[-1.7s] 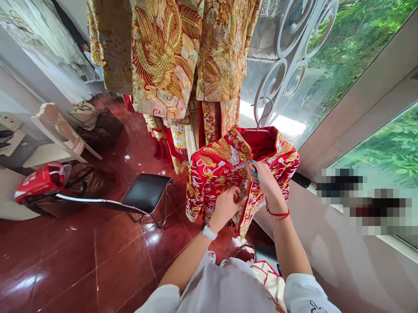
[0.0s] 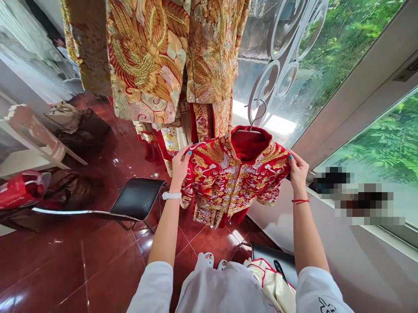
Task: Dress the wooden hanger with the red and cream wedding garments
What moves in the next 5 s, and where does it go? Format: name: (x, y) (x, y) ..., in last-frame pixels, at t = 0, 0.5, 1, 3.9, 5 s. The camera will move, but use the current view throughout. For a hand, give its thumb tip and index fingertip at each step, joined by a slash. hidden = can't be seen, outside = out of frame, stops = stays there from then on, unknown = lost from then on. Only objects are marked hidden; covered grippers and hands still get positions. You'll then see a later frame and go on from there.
wooden hanger with black arms: hidden hidden hidden (293, 247) (263, 144)
left hand: (189, 153)/(192, 149) (205, 203)/(203, 204) (201, 209)/(198, 210) (232, 241)/(235, 219) (228, 151)/(233, 150)
right hand: (290, 159)/(286, 154) (249, 206)/(250, 209) (249, 207)/(257, 208) (317, 267)/(306, 261) (280, 105)/(274, 102)

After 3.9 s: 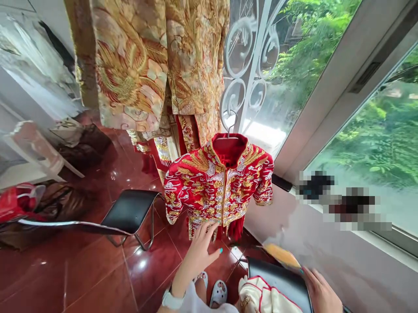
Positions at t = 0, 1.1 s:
wooden hanger with black arms: (282, 256) (235, 149)
left hand: (216, 248)/(219, 225) (206, 156)/(212, 156)
right hand: (307, 276)/(296, 270) (242, 114)/(239, 112)

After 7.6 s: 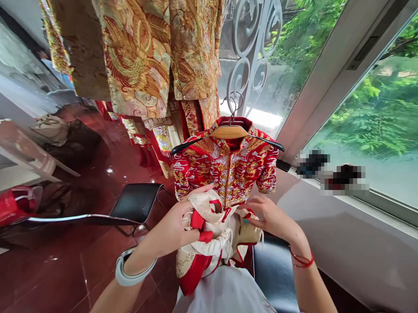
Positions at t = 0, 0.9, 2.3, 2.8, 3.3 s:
cream garment with red trim: (212, 237) (228, 207) (214, 192) (214, 187) (215, 184)
left hand: (210, 233)/(220, 208) (199, 222)/(208, 211) (166, 167)/(174, 154) (162, 153)/(173, 141) unknown
right hand: (243, 221)/(236, 219) (236, 177)/(231, 184) (244, 147)/(254, 133) (248, 146)/(253, 137) (249, 150)/(247, 143)

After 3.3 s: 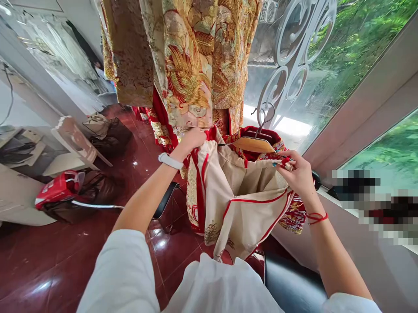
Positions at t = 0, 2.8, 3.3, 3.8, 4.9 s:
cream garment with red trim: (235, 200) hidden (256, 204) (246, 196) (251, 197)

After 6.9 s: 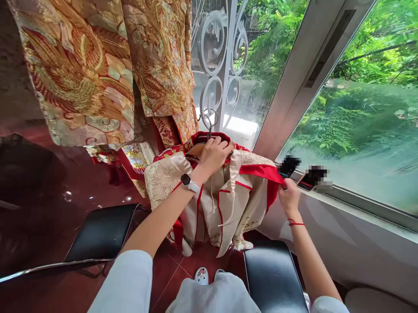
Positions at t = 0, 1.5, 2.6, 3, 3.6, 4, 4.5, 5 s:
cream garment with red trim: (216, 196) (211, 195) (223, 190) (221, 188) (221, 192) stops
left hand: (228, 151)/(230, 152) (229, 149)/(230, 151) (194, 245)/(203, 236) (219, 240)/(222, 231) unknown
right hand: (281, 187)/(284, 190) (234, 181)/(242, 179) (230, 208)/(228, 205) (221, 236)/(221, 236) (217, 236)/(221, 236) (220, 238)/(224, 247) (217, 239)/(222, 247) (219, 242)/(225, 250)

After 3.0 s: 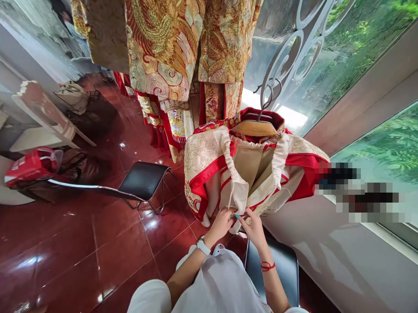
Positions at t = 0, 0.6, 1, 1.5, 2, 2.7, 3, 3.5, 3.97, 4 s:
right hand: (239, 216)/(238, 216) (235, 215)/(238, 217) (237, 218)/(238, 226) (236, 217)/(237, 226) (237, 220)/(240, 230) (236, 215)/(242, 225) (244, 198)/(245, 207) (244, 194)/(245, 204) (254, 168)/(255, 179) (253, 168)/(255, 179)

